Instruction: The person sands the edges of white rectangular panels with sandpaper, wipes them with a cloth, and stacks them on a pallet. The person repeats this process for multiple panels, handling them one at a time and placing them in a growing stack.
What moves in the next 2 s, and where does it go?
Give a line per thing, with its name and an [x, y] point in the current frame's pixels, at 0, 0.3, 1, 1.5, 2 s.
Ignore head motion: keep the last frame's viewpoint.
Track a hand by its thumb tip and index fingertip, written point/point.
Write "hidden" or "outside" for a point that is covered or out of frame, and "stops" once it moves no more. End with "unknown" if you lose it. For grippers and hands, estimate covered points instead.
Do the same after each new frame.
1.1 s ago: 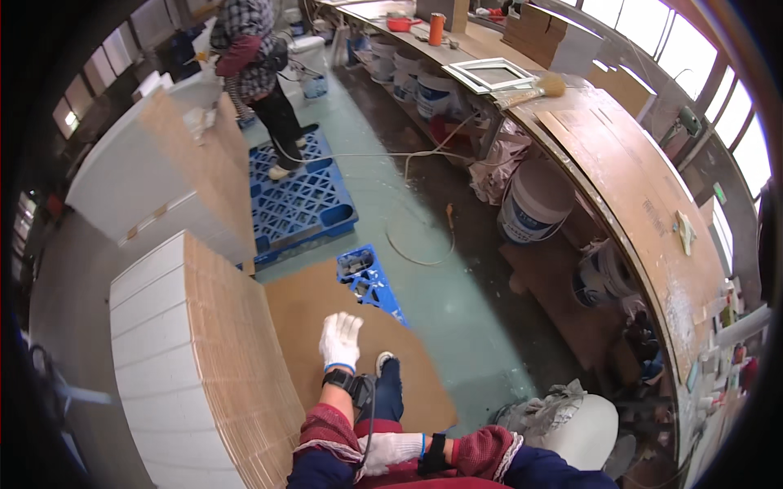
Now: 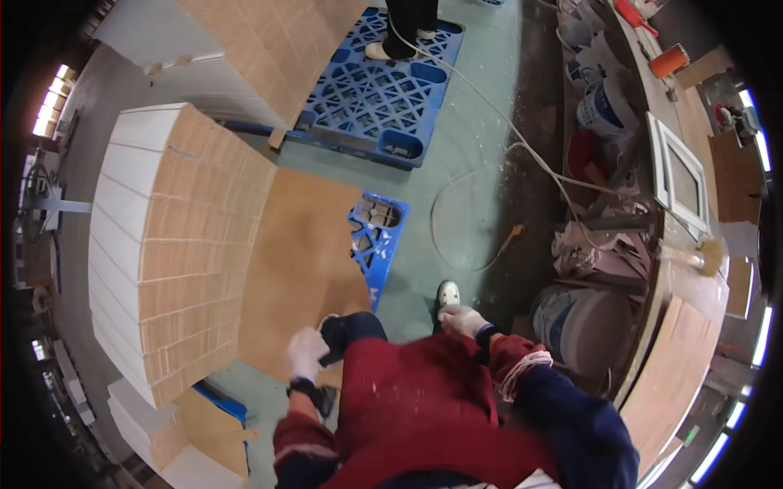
yellow air blow gun with hose: [513, 233] [513, 233] [519, 237] [500, 240] [319, 310]
left hand: [312, 334]/[315, 344] [377, 337]/[380, 340] [377, 271]/[380, 274] [391, 206]/[394, 208] [200, 212]/[249, 138]
right hand: [446, 320]/[445, 323] [499, 317]/[501, 319] [504, 257]/[509, 262] [489, 293]/[494, 292] [354, 382]/[346, 378]

